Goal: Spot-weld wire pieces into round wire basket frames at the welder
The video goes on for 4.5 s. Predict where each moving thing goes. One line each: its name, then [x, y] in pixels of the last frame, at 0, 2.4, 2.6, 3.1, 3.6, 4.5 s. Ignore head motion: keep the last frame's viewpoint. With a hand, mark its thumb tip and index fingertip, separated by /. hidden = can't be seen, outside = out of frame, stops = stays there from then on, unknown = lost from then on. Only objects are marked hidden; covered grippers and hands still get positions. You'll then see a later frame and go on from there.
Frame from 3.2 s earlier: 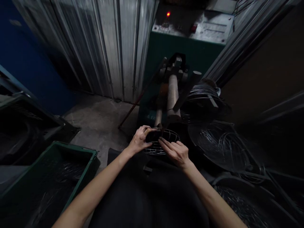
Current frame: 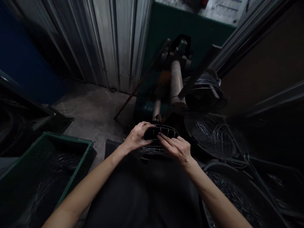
round wire basket frame: [159, 139] [160, 141] [158, 143] [157, 154] [155, 165] [160, 171]
left hand: [152, 139]/[156, 128] [142, 144]/[143, 128] [142, 145]/[143, 128] unknown
right hand: [165, 140]/[157, 137] [219, 214]/[221, 218] [225, 214]/[226, 218] [226, 204]/[222, 202] outside outside

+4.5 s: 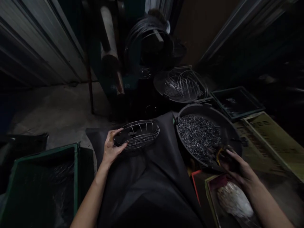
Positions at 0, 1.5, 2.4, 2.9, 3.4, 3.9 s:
round wire basket frame: [137, 135] [134, 141] [134, 142] [134, 139] [136, 137] [136, 136]
yellow-handled wire cutters: [223, 158] [164, 148] [161, 160] [183, 158] [217, 154] hidden
left hand: [127, 140]/[122, 129] [130, 150]/[123, 141] [130, 150]/[124, 142] [128, 148]/[123, 137] [123, 140]/[118, 130] [121, 139]/[116, 127]
right hand: [227, 149]/[216, 149] [158, 162]/[163, 146] [153, 174]/[161, 161] [176, 164]/[181, 155] [195, 150]/[195, 151] [204, 137]/[203, 134]

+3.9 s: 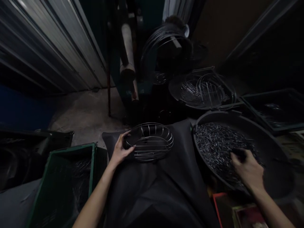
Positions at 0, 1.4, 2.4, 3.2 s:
round wire basket frame: [149, 142] [139, 117] [138, 110] [138, 107]
short wire piece: hidden [134, 113] [136, 106] hidden
left hand: [134, 143]/[130, 131] [128, 123]/[126, 108] [129, 119]/[127, 105] [127, 115]/[119, 102]
right hand: [231, 152]/[230, 147] [145, 116]/[135, 117] [143, 111]/[137, 112] [181, 126]/[178, 120]

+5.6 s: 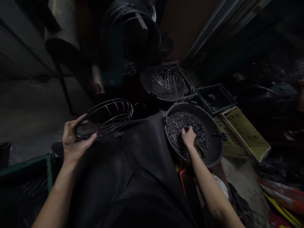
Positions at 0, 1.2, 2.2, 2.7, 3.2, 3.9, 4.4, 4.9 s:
round wire basket frame: [105, 119] [105, 125] [99, 113] [96, 108] [101, 106] [103, 128] [105, 134] [94, 129]
short wire piece: hidden [100, 118] [95, 109] [92, 104] hidden hidden hidden hidden
left hand: [96, 131]/[83, 115] [92, 133]/[91, 113] [87, 122]/[83, 103] [84, 116]/[80, 97] [85, 119]/[62, 101] [92, 140]/[81, 124] [95, 146]/[89, 129] [86, 138]/[78, 123]
right hand: [181, 126]/[183, 127] [109, 127]/[100, 120] [107, 114]/[96, 117] [103, 109]/[94, 110] [165, 127]/[166, 123] [172, 148]/[171, 146] unknown

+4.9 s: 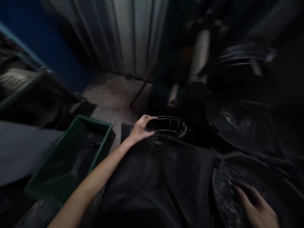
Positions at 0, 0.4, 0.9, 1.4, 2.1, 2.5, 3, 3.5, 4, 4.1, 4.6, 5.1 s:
round wire basket frame: [166, 129] [176, 130] [176, 130] [176, 127] [176, 116] [176, 114] [173, 117] [176, 124] [176, 124] [179, 125] [180, 127] [179, 129]
short wire piece: hidden hidden [174, 122] [174, 120] [177, 111] [176, 111] hidden hidden hidden hidden hidden hidden
left hand: [157, 131]/[159, 119] [163, 131]/[173, 121] [163, 130]/[172, 118] [164, 127]/[170, 114] [164, 119]/[170, 106] [162, 117]/[171, 104] [159, 120]/[159, 103] [162, 125]/[168, 112] [165, 126]/[169, 112] [166, 127]/[170, 112] [165, 126]/[170, 113] [164, 129]/[177, 118]
right hand: [234, 181]/[224, 175] [182, 138]/[175, 134] [178, 133]/[172, 123] [181, 130]/[171, 125] [182, 121]/[175, 117] [179, 118]/[172, 115] [224, 180]/[224, 180] [233, 187]/[233, 189] [222, 188]/[226, 188] [220, 186]/[224, 187] [243, 188]/[239, 184] [190, 141]/[186, 136]

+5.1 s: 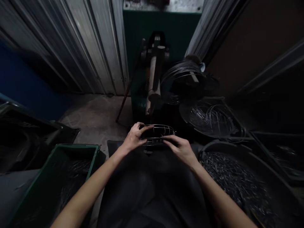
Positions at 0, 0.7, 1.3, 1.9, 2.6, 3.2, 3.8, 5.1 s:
round wire basket frame: [157, 135] [155, 133] [154, 125] [153, 124] [152, 122] [151, 125] [152, 153] [160, 146]
short wire piece: [161, 137] [153, 129] [152, 121] [152, 121] [155, 118] hidden hidden hidden
left hand: [145, 137]/[153, 126] [143, 136]/[147, 124] [142, 131]/[146, 118] [142, 129]/[146, 117] [141, 125]/[143, 111] [141, 129]/[143, 119] [142, 152]/[140, 135] [151, 150]/[153, 137]
right hand: [167, 142]/[163, 139] [161, 136]/[153, 133] [161, 127]/[152, 127] [161, 126]/[151, 125] [162, 126]/[155, 122] [187, 137]/[187, 134] [212, 191]/[213, 190] [199, 169]/[198, 160]

